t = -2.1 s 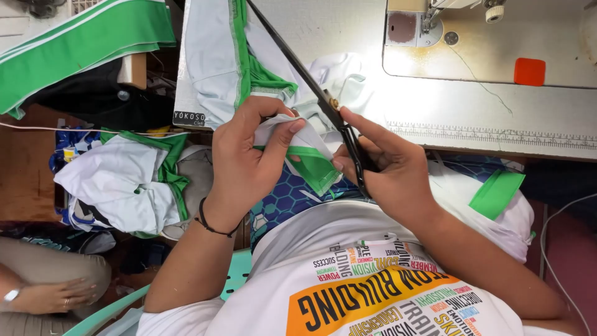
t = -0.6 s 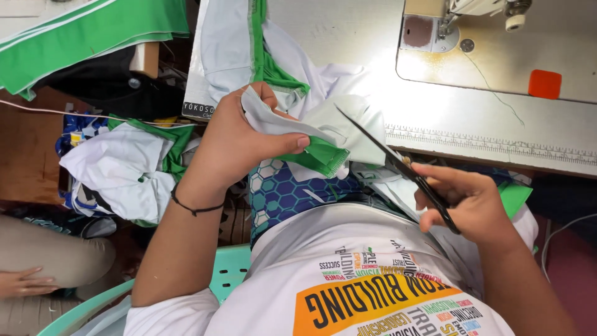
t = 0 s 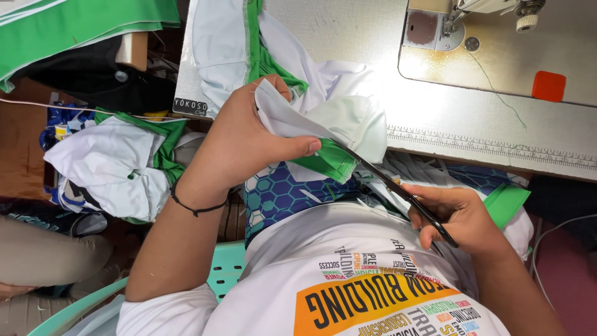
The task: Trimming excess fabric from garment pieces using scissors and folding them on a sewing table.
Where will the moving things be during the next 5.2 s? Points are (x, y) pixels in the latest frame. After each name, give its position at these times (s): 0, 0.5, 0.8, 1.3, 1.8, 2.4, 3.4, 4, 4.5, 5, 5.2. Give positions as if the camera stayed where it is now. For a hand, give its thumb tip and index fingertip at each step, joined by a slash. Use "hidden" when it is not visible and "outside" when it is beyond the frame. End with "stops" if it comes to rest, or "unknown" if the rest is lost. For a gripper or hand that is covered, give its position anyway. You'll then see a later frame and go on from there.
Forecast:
black tailor's scissors: (392, 186) (389, 185) (388, 184) (390, 182) (396, 179) (389, 172) (382, 165) outside outside outside outside
white garment with green trim: (298, 107) (297, 107) (297, 107) (301, 105) (305, 98) (311, 96) (299, 88) (293, 96) (287, 98) (284, 74) (309, 91)
left hand: (319, 146)/(284, 112) (319, 151)/(286, 118) (320, 152)/(289, 117) (330, 155)/(298, 124) (326, 110)/(330, 109) (334, 116)/(338, 112) (360, 130)/(354, 145) (314, 110)/(326, 85) (301, 111)/(303, 57) (336, 83)/(351, 51) (271, 78)/(278, 68)
right hand: (416, 246)/(408, 188) (414, 244)/(406, 186) (412, 242)/(406, 184) (401, 235)/(407, 183) (405, 228)/(412, 178) (398, 228)/(402, 172) (389, 220)/(399, 160) (574, 152)/outside unknown

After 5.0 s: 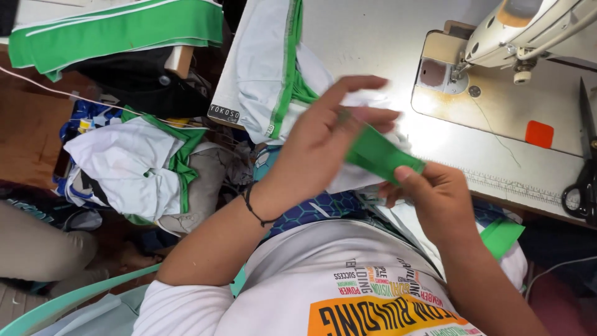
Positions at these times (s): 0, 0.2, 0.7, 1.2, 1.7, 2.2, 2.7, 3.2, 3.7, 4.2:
white garment with green trim: (312, 98) (326, 117) (330, 115) (328, 104) (325, 114) (327, 116) (319, 115) (334, 149) (335, 234) (332, 243)
left hand: (363, 108)/(376, 84) (304, 98)/(309, 92) (361, 153)/(342, 126) (367, 130)/(358, 130) (368, 152)/(362, 136) (360, 151)/(361, 144) (329, 148)/(332, 128) (336, 257)/(354, 172) (336, 165)/(336, 161) (283, 165)/(293, 161)
right hand: (398, 172)/(387, 179) (422, 148)/(411, 160) (417, 165)/(415, 157) (396, 178)/(398, 178) (405, 172)/(397, 183) (386, 175)/(394, 161) (376, 142)/(375, 135) (370, 274)/(370, 261) (391, 226)/(399, 233) (419, 322)/(419, 324)

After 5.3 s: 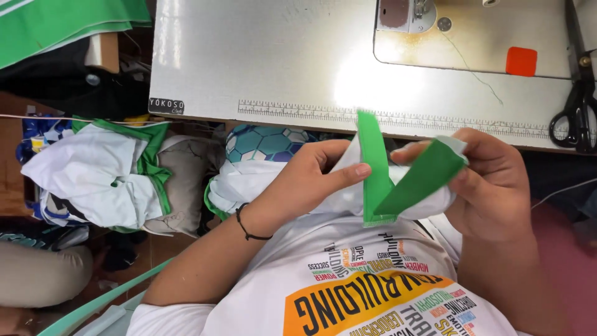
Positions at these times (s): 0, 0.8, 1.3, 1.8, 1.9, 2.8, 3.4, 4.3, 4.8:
white garment with green trim: (359, 191) (353, 162) (342, 157) (344, 161) (341, 162) (314, 149) (364, 174) (377, 196) (350, 172)
left hand: (369, 166)/(376, 170) (368, 165)/(357, 163) (359, 161)/(356, 155) (344, 171)/(352, 165) (347, 173)/(351, 165) (328, 159)/(338, 144) (370, 164)/(312, 67) (340, 182)/(363, 170) (340, 138)/(313, 116)
right hand: (456, 174)/(443, 158) (377, 118)/(383, 117) (364, 151)/(377, 136) (369, 159)/(365, 126) (372, 155)/(368, 137) (327, 202)/(352, 117) (403, 133)/(389, 127) (452, 163)/(432, 150) (371, 147)/(365, 130)

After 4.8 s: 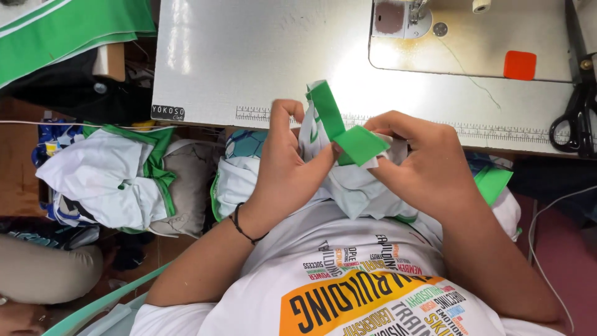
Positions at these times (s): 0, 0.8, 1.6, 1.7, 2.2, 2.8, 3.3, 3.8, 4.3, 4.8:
white garment with green trim: (345, 177) (348, 180) (346, 182) (346, 186) (350, 182) (346, 182) (340, 193) (328, 181) (330, 197) (330, 199)
left hand: (335, 144)/(308, 122) (353, 147)/(316, 166) (357, 151)/(317, 168) (359, 157)/(312, 167) (347, 153)/(347, 151) (358, 154)/(325, 167) (342, 153)/(301, 173) (342, 138)/(303, 152) (353, 170)/(346, 158) (354, 177)/(338, 174)
right hand: (366, 153)/(360, 135) (371, 140)/(380, 128) (377, 146)/(370, 130) (379, 165)/(364, 139) (380, 156)/(386, 149) (362, 168)/(367, 144) (367, 187)/(346, 180) (332, 192)/(339, 186) (354, 173)/(361, 174) (526, 111)/(524, 107)

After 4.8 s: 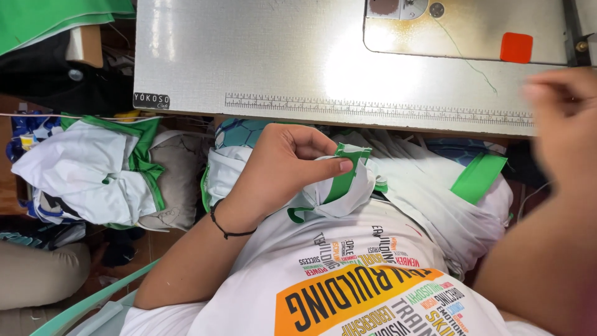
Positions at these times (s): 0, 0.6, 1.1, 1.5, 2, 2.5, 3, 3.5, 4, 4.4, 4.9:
black tailor's scissors: (578, 45) (592, 84) (452, 201) (434, 199) (427, 203) (422, 203) (406, 204) (470, 159) (572, 57) (589, 55) (589, 55)
white garment with green trim: (326, 189) (328, 183) (335, 188) (331, 189) (328, 190) (324, 191) (307, 197) (309, 195) (330, 184) (343, 180) (325, 181)
left hand: (351, 166)/(335, 163) (358, 156)/(344, 125) (372, 168)/(361, 120) (369, 170)/(356, 118) (365, 171)/(352, 119) (363, 171)/(350, 119) (341, 178)/(332, 128) (337, 172)/(321, 123) (345, 157)/(343, 148) (364, 179)/(346, 164) (359, 180)/(356, 170)
right hand: (520, 96)/(517, 92) outside (503, 291)/(475, 207) (476, 276)/(455, 203) (456, 274)/(447, 206) (449, 263)/(442, 207) (431, 253)/(426, 204) (471, 214)/(486, 164) (545, 108)/(579, 71) (404, 187)/(404, 154) (366, 172)/(372, 164)

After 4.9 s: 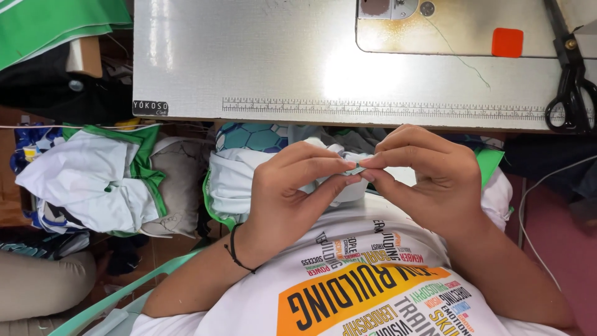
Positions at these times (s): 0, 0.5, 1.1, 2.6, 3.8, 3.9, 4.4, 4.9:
white garment with green trim: (322, 182) (332, 179) (326, 149) (301, 151) (293, 161) stops
orange tailor's chalk: (507, 43) (507, 43) (501, 41) (387, 168) (389, 161) (389, 162) (386, 166) (383, 171)
left hand: (355, 180)/(351, 170) (367, 192)/(363, 159) (354, 172)/(360, 163) (352, 172)/(359, 156) (355, 179)/(359, 164) stops
right hand: (362, 171)/(367, 163) (366, 179)/(374, 172) (494, 53)/(518, 36) (375, 178)/(396, 153) (388, 162)/(399, 137) (385, 164)/(396, 138) (381, 171)/(392, 140) (381, 174)/(396, 147)

